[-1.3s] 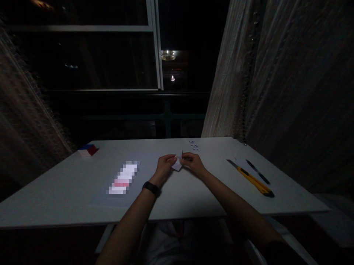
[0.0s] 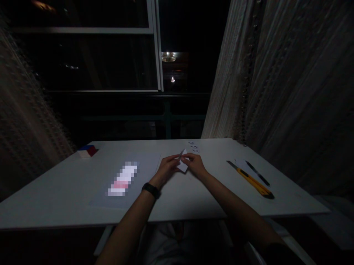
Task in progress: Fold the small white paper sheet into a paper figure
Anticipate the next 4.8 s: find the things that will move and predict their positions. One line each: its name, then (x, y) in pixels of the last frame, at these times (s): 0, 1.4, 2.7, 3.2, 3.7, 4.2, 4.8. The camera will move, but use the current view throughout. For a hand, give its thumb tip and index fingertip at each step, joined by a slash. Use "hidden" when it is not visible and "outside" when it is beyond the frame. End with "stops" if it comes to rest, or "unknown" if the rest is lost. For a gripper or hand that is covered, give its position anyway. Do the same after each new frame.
right hand: (182, 159)/(181, 158) (183, 160)/(184, 158) (188, 160)/(183, 155) (186, 160)/(182, 155) (184, 160)/(183, 154) (186, 157)/(188, 151) (185, 153)/(183, 156)

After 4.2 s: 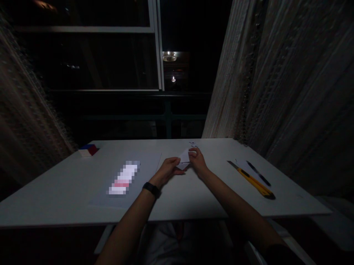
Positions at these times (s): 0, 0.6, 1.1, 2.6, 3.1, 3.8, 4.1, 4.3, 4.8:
left hand: (182, 159)/(184, 162) (181, 160)/(182, 161) (180, 159)/(181, 163) (179, 164)/(179, 160) (181, 161)/(179, 160) (180, 159)/(180, 162) (180, 158)/(180, 164) (180, 158)/(181, 160) (179, 158)/(179, 157)
right hand: (187, 156)/(189, 151) (185, 153)/(184, 156) (185, 153)/(182, 155) (182, 157)/(182, 160) stops

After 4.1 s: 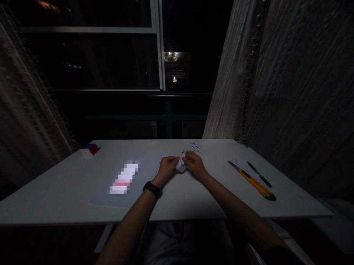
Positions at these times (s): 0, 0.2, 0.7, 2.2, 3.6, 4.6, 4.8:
left hand: (181, 158)/(181, 164) (181, 159)/(182, 160) (180, 158)/(180, 157) (182, 159)/(180, 157) (183, 158)/(184, 163) (181, 159)/(180, 159) (180, 157)/(181, 160)

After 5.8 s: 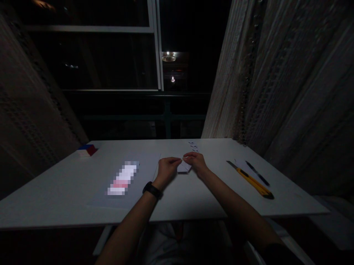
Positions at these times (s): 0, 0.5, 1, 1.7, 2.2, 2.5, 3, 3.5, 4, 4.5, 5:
small white folded paper: (184, 166) (183, 163) (183, 162) (181, 163) (180, 165) (181, 167) (182, 167) (181, 167) (180, 160) (180, 162) (181, 163)
right hand: (184, 159)/(184, 157) (181, 162)/(183, 157) (181, 167)/(183, 158) (180, 167)/(180, 161) (182, 159)/(185, 163) (183, 160)/(186, 163) (183, 159)/(184, 161) (182, 158)/(183, 161) (188, 154)/(186, 153) (186, 159)/(184, 155) (185, 159)/(182, 156)

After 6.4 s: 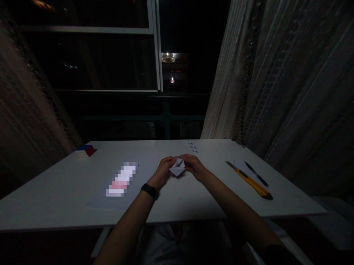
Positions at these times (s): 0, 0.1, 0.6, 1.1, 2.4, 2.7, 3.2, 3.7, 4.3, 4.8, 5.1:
small white folded paper: (178, 167) (178, 167) (178, 168) (178, 167) (178, 165) (178, 165) (180, 164) (180, 156) (181, 159) stops

